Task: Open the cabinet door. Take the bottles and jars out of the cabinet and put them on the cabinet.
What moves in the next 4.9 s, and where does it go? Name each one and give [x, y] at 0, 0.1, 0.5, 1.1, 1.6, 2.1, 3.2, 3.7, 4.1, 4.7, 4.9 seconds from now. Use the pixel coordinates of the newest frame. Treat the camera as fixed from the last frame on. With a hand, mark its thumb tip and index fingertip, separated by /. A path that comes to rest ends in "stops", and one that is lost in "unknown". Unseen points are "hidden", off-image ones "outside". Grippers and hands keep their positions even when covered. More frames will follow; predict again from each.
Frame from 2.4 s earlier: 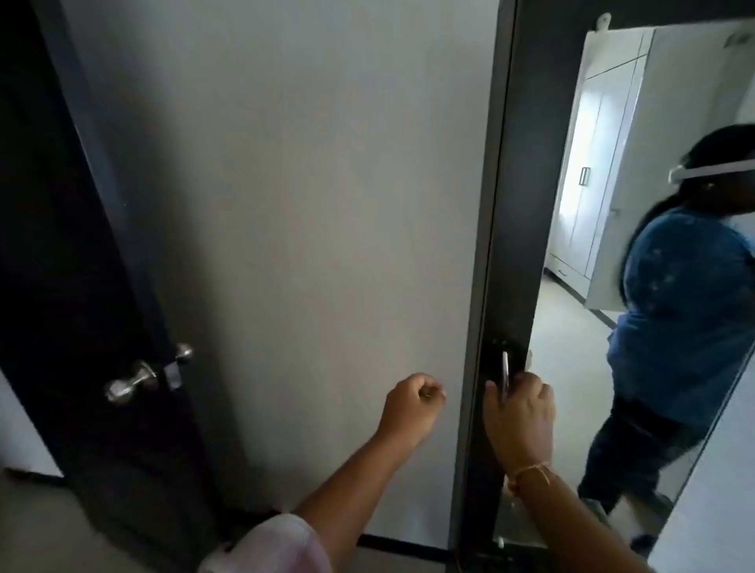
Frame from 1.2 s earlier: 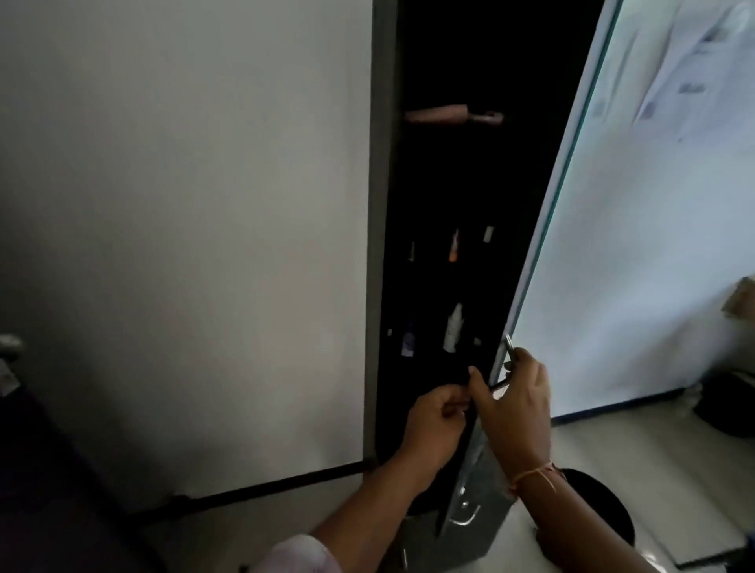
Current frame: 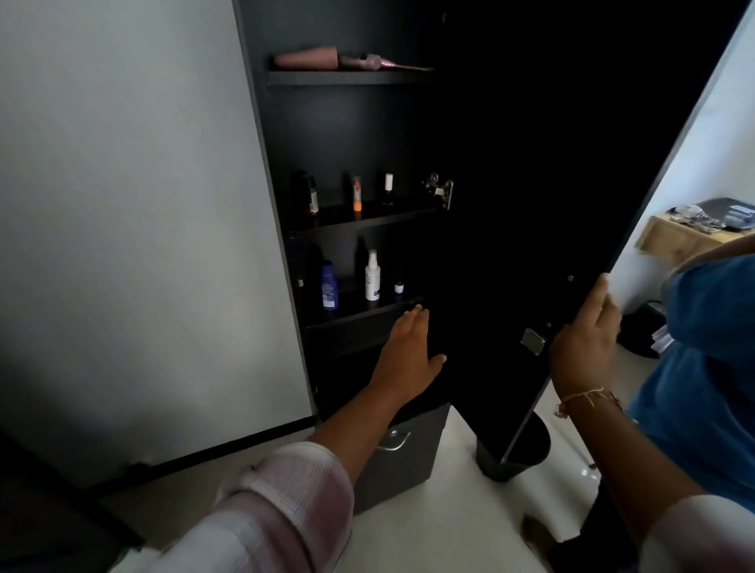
black mirrored cabinet door: [554, 201] [551, 202] [434, 276] stops
blue bottle: [329, 287] [329, 287] [329, 287] [329, 287] [329, 287] [329, 287] [336, 325] [327, 378] stops
white spray bottle: [373, 278] [373, 278] [373, 278] [373, 278] [373, 278] [373, 278] [358, 324] [345, 381] [347, 385] stops
left hand: [444, 352]/[426, 305] [445, 355]/[423, 308] [414, 383]/[379, 339] [286, 428]/[247, 410] [310, 355]/[303, 345] [344, 284]/[326, 264] [337, 311]/[328, 300] [318, 370]/[318, 362] [325, 377]/[330, 370] [326, 382]/[322, 367] [334, 370]/[322, 352]
right hand: [572, 321]/[609, 276] [561, 323]/[604, 280] [464, 340]/[492, 297] [298, 413]/[313, 374] [324, 357]/[340, 339] [363, 278]/[376, 268] [350, 306]/[357, 301] [347, 368]/[345, 363] [351, 373]/[343, 371] [347, 379]/[344, 363] [348, 361]/[351, 350]

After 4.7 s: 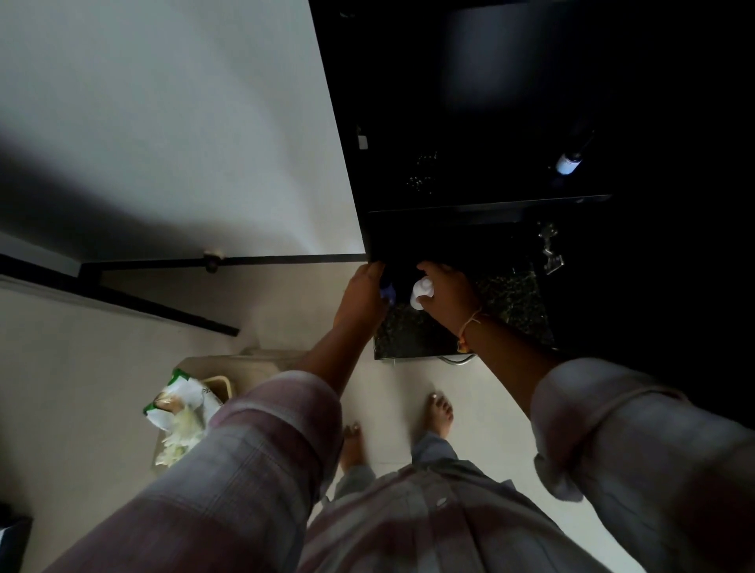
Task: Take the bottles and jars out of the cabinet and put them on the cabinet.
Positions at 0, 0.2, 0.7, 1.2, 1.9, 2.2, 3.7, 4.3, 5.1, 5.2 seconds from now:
tiny dark bottle with white label: [569, 163] [569, 163] [569, 163] [580, 149] [476, 287] [432, 326] [425, 325] stops
left hand: [387, 297]/[386, 269] [401, 291]/[390, 256] [503, 188]/[502, 180] [503, 175]/[494, 156] [422, 257]/[417, 238] [380, 314]/[371, 291] [390, 333]/[379, 308] [462, 205]/[440, 168] outside outside
right hand: [419, 297]/[421, 268] [427, 282]/[437, 260] [559, 196]/[596, 180] [567, 149]/[592, 128] [456, 287]/[473, 292] [421, 333]/[428, 327] [420, 331]/[426, 320] [479, 204]/[507, 179] outside outside

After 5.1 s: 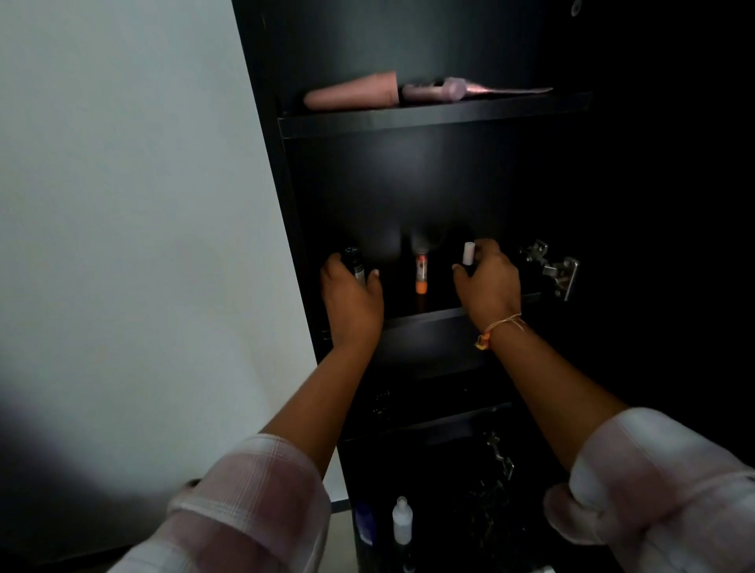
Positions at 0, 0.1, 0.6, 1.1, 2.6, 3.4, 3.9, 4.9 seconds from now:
slim dark bottle with black cap: [356, 267] [357, 266] [367, 282] [372, 498] [382, 563] stops
nail polish bottle with white cap: [468, 258] [468, 259] [468, 281] [429, 494] [423, 553] stops
orange lip balm tube: [421, 273] [421, 273] [421, 273] [421, 273] [421, 273] [421, 273] [421, 273] [434, 394]
left hand: [374, 270]/[341, 253] [370, 269]/[340, 254] [384, 286]/[356, 266] [388, 515]/[371, 487] [385, 562]/[381, 546] [405, 443]/[392, 420] [411, 291]/[401, 268] [394, 388]/[399, 378]
right hand: [456, 265]/[472, 248] [462, 262]/[471, 254] [457, 284]/[467, 281] [417, 503]/[427, 504] [426, 562]/[417, 544] [422, 442]/[436, 422] [426, 288]/[443, 269] [425, 394]/[433, 384]

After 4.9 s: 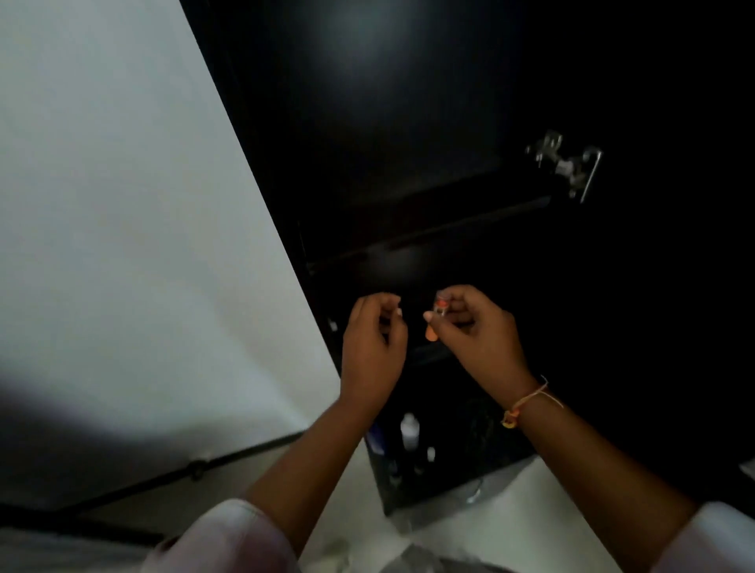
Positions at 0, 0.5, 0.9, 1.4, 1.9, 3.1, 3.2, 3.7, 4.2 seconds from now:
orange lip balm tube: [438, 318] [436, 468] [440, 479] [436, 479] [434, 479] hidden hidden hidden hidden
left hand: [395, 317]/[399, 306] [385, 468]/[388, 458] [390, 493]/[392, 484] [392, 491]/[390, 484] [394, 490]/[395, 484] [408, 110]/[390, 82] outside outside outside
right hand: [429, 320]/[437, 308] [435, 472]/[433, 462] [438, 480]/[443, 480] [433, 480]/[437, 484] [431, 484]/[431, 476] [459, 92]/[478, 67] outside outside outside

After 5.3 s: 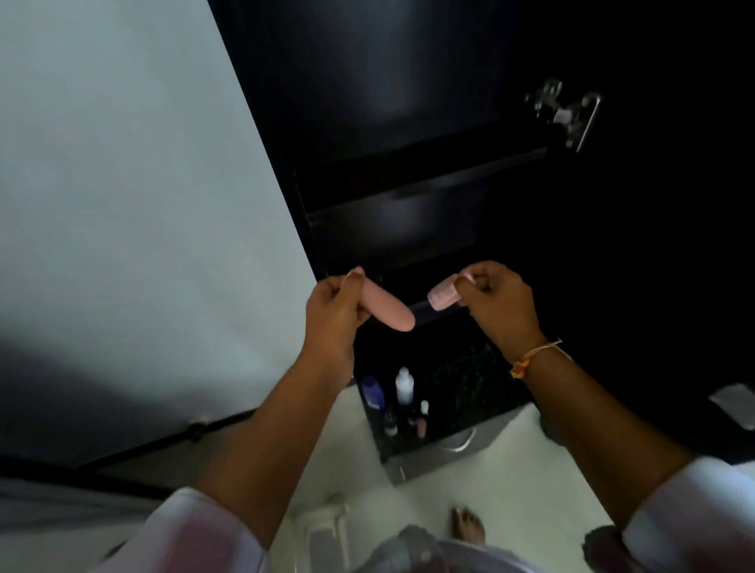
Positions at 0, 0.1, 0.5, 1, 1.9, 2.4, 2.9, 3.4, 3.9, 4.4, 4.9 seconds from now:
peach-pink tapered bottle: [383, 304] [390, 339] [393, 400] [380, 448] [389, 439] [390, 436] stops
small pale pink bottle: [447, 293] [448, 325] [445, 371] [439, 395] stops
left hand: [359, 266]/[364, 279] [365, 317]/[371, 326] [374, 408]/[381, 408] [359, 448]/[364, 453] [371, 429]/[373, 433] [388, 438]/[370, 439] [390, 443]/[372, 440] [386, 432]/[364, 432] [409, 328]/[399, 314] [413, 71]/[386, 35] outside
right hand: [457, 276]/[461, 276] [454, 316]/[460, 316] [436, 370]/[443, 382] [444, 400]/[441, 404] [439, 399]/[441, 406] [440, 403]/[446, 404] [440, 408]/[446, 404] [439, 397]/[452, 387] [440, 316]/[445, 310] [461, 60]/[480, 38] outside

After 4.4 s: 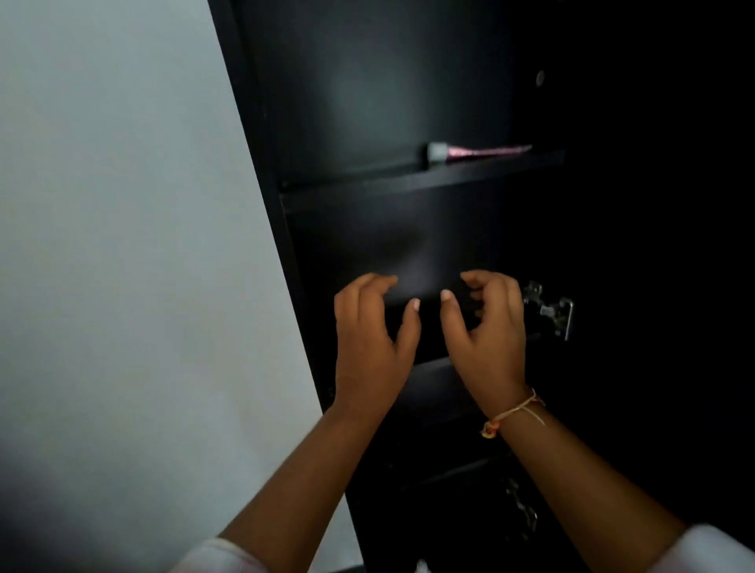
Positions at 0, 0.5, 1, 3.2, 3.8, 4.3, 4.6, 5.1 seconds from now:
pink squeeze tube: [474, 152] [474, 152] [444, 144] outside outside outside outside outside
left hand: [413, 302]/[394, 279] [429, 180]/[407, 143] [424, 190]/[408, 158] outside outside outside outside outside
right hand: [449, 293]/[463, 277] [437, 145]/[457, 143] [413, 157]/[436, 164] outside outside outside outside outside

